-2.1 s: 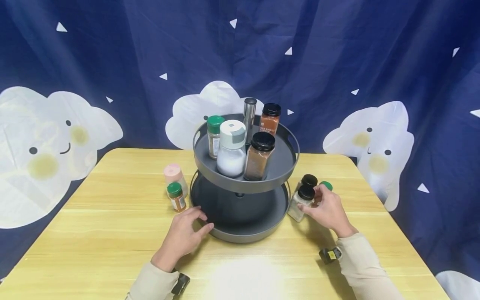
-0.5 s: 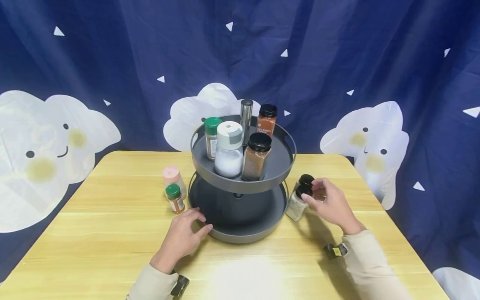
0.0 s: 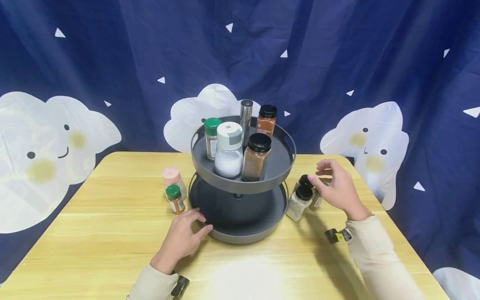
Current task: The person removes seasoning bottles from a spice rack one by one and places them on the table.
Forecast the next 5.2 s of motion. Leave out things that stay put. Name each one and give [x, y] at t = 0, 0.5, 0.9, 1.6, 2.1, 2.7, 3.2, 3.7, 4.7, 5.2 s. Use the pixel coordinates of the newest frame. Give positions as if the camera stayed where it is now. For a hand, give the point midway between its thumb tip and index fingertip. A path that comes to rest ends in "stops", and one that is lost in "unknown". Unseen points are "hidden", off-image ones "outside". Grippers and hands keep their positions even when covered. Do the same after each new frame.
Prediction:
orange-red spice jar with black lid: [267, 122] [267, 122] [267, 122] [267, 122] [266, 122] [267, 122] [268, 123] [269, 123] [275, 122] [280, 121]
right hand: [314, 172] [313, 141] [303, 126] [280, 119] [269, 120] [269, 120] [270, 120] [272, 118] [278, 114] [283, 112]

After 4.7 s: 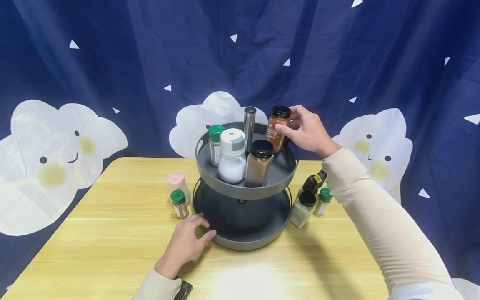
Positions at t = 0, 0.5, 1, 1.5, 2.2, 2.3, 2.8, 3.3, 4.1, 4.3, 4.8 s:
orange-red spice jar with black lid: [278, 128] [282, 127] [287, 125] [295, 122] [306, 123] [308, 124] [314, 127] [320, 133] [327, 153] [327, 157] [330, 166]
right hand: [280, 120] [285, 118] [293, 116] [300, 113] [312, 113] [315, 114] [321, 119] [327, 124] [334, 146] [334, 150] [337, 159]

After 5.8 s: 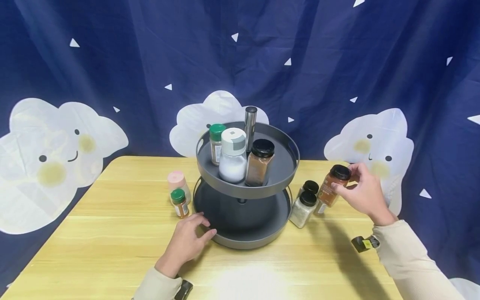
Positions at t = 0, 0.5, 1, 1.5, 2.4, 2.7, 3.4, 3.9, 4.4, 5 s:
orange-red spice jar with black lid: [334, 186] [333, 192] [331, 199] [328, 207] [324, 214] stops
right hand: [340, 179] [340, 186] [337, 194] [333, 202] [328, 211] [329, 211] [328, 212] [328, 211] [328, 211] [334, 206]

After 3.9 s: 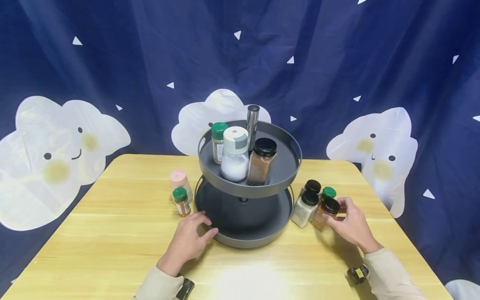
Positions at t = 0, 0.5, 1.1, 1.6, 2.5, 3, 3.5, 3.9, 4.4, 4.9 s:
brown spice jar with black lid: [262, 162] [262, 162] [262, 162] [262, 162] [262, 162] [262, 161] [262, 159] [266, 156] [271, 151] [279, 146]
right hand: [330, 211] [330, 210] [337, 206] [347, 178] [283, 150] [264, 154] [264, 152] [268, 148] [273, 143] [281, 137]

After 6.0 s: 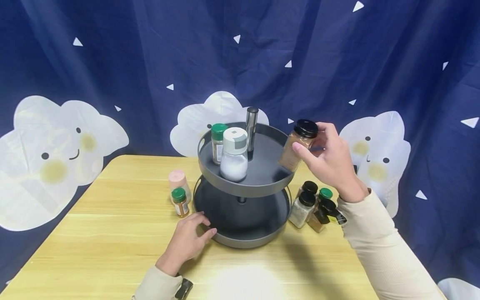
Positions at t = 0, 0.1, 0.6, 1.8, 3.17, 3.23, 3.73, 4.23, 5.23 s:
brown spice jar with black lid: [299, 146] [300, 146] [308, 147] [324, 159] [325, 182] [325, 184] [326, 192] [325, 198] [321, 209]
right hand: [303, 137] [305, 138] [313, 138] [333, 150] [333, 175] [333, 176] [332, 185] [332, 191] [326, 202]

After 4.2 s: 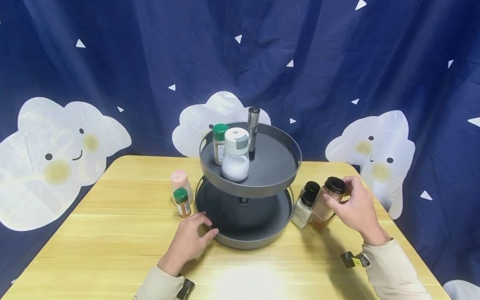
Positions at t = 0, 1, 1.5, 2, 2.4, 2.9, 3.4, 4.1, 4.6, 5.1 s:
brown spice jar with black lid: [328, 198] [324, 209] [324, 213] [319, 218] [317, 221] [315, 223] stops
right hand: [334, 191] [329, 203] [328, 205] [323, 212] [320, 215] [318, 217] [317, 219] [318, 219] [319, 219] [318, 212]

